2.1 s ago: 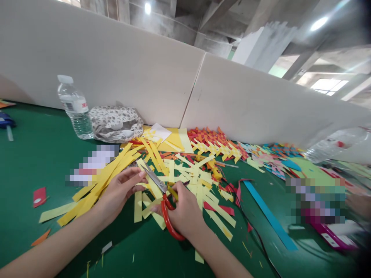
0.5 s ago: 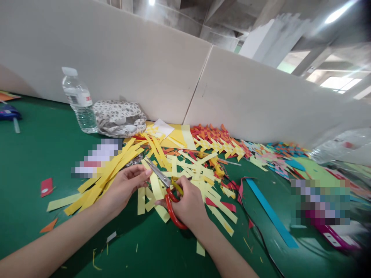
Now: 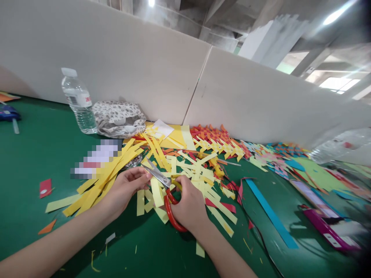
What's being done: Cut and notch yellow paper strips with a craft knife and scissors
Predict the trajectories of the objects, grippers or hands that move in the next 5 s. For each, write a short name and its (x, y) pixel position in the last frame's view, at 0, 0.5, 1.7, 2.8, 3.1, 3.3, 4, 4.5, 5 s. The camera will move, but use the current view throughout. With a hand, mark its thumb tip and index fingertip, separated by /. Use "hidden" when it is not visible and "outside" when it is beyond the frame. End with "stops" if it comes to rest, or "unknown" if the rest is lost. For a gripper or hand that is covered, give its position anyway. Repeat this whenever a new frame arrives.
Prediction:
red and yellow handled scissors: (170, 188) (171, 188) (171, 188) (187, 181) (186, 181) (185, 181) (176, 184) (173, 187) (173, 187)
pale yellow paper strip: (155, 184) (155, 185) (158, 187) (157, 178) (158, 178) (156, 176) (146, 165) (142, 162) (142, 163)
right hand: (166, 198)/(175, 186) (169, 197)/(175, 186) (168, 195)/(175, 190) (167, 188)/(180, 181) (166, 190)/(179, 182) (165, 191)/(178, 183) (166, 192)/(176, 182) (166, 195)/(176, 182) (165, 195)/(176, 182)

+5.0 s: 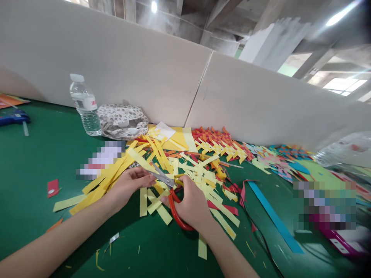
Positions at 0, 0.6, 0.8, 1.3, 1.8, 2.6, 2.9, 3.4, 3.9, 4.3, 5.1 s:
red and yellow handled scissors: (175, 188) (175, 189) (175, 188) (175, 189) (175, 190) (176, 190) (176, 190) (178, 188) (175, 190) (175, 190) (184, 185)
pale yellow paper strip: (145, 164) (146, 165) (148, 165) (148, 167) (148, 168) (149, 168) (148, 167) (149, 170) (147, 168) (147, 169) (156, 181)
left hand: (155, 176)/(153, 175) (156, 176)/(154, 176) (156, 176)/(155, 176) (156, 177)/(155, 178) (158, 179)/(156, 178) (157, 178)/(157, 178) (156, 174)/(153, 177) (155, 173)/(152, 178) (156, 178)/(154, 179) (157, 178)/(154, 180) (162, 183)/(159, 187)

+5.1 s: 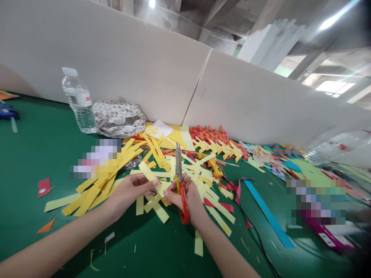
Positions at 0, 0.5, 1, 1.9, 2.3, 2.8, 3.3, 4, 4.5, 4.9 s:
red and yellow handled scissors: (181, 183) (185, 181) (182, 183) (193, 178) (195, 176) (183, 184) (183, 183) (182, 183) (179, 184) (179, 184)
pale yellow paper strip: (153, 179) (156, 184) (152, 203) stops
bright yellow paper strip: hidden hidden hidden (113, 165) (119, 141) (159, 187) (164, 182) (163, 181) stops
left hand: (159, 181)/(156, 186) (148, 167)/(148, 168) (148, 171)/(147, 166) (119, 158)/(118, 162) (130, 140)/(123, 145) (164, 171)/(162, 169) (165, 174)/(166, 176) (167, 180)/(162, 175) (160, 170)/(159, 170) (158, 168)/(157, 169)
right hand: (162, 194)/(174, 185) (166, 185)/(179, 181) (168, 188)/(180, 186) (174, 179)/(186, 175) (178, 175)/(186, 175) (164, 193)/(174, 181) unknown

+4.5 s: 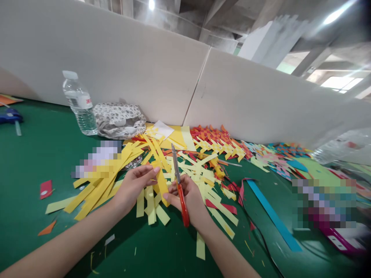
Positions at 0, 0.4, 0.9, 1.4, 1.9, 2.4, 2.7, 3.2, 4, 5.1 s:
red and yellow handled scissors: (180, 185) (179, 185) (180, 185) (181, 184) (183, 183) (184, 182) (185, 182) (192, 178) (183, 183) (186, 181)
bright yellow paper strip: (162, 183) (161, 183) (161, 183) (160, 183) (160, 183) (160, 180) (160, 180) (169, 169) (161, 182) (163, 176)
left hand: (160, 171)/(159, 171) (158, 169)/(157, 170) (157, 167)/(157, 170) (157, 167)/(155, 172) (157, 166)/(156, 171) (155, 164)/(154, 169) (155, 164)/(154, 168) (169, 188)/(164, 170) (155, 163)/(155, 165) (160, 169)/(158, 168)
right hand: (162, 197)/(174, 186) (161, 198)/(174, 187) (162, 198)/(175, 186) (161, 197)/(176, 186) (163, 196)/(176, 183) (165, 194)/(177, 183) (165, 196)/(177, 183) (169, 189)/(183, 179) (163, 197)/(176, 184) (166, 192)/(179, 181)

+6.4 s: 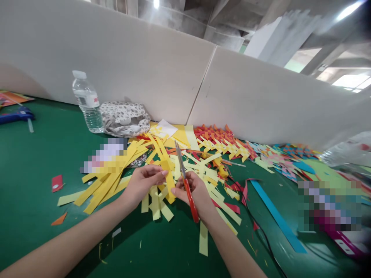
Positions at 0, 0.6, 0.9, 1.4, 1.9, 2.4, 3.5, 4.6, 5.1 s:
red and yellow handled scissors: (185, 181) (183, 181) (182, 181) (192, 177) (192, 176) (194, 176) (187, 183) (180, 184) (180, 186)
bright yellow paper strip: (168, 181) (167, 181) (166, 180) (166, 171) (166, 172) (168, 172) (159, 164) (153, 157) (153, 160)
left hand: (168, 172)/(165, 173) (164, 166)/(162, 168) (161, 163)/(160, 162) (157, 159)/(155, 160) (157, 160)/(155, 161) (175, 189)/(172, 185) (168, 171)/(164, 170) (163, 165)/(160, 164) (162, 166)/(159, 165)
right hand: (170, 190)/(180, 181) (168, 197)/(179, 184) (168, 199)/(178, 184) (174, 186)/(186, 176) (174, 186)/(188, 177) (175, 184)/(188, 175) (175, 188)/(185, 175) (174, 193)/(184, 183) (173, 194)/(184, 187)

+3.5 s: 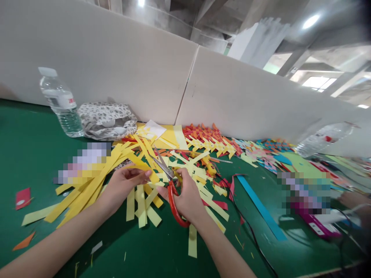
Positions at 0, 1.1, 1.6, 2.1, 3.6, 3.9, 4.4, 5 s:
red and yellow handled scissors: (174, 185) (168, 186) (168, 188) stops
bright yellow paper strip: (144, 167) (137, 160) (137, 163) (138, 164) (143, 168) (144, 170) (145, 174) (146, 176)
left hand: (153, 174)/(150, 172) (148, 168)/(145, 166) (147, 169)/(144, 168) (145, 168)/(141, 170) (143, 165)/(140, 166) (144, 166)/(139, 167) (146, 168)/(143, 167) (148, 171)/(146, 170)
right hand: (162, 190)/(173, 176) (161, 195)/(171, 184) (160, 196)/(172, 188) stops

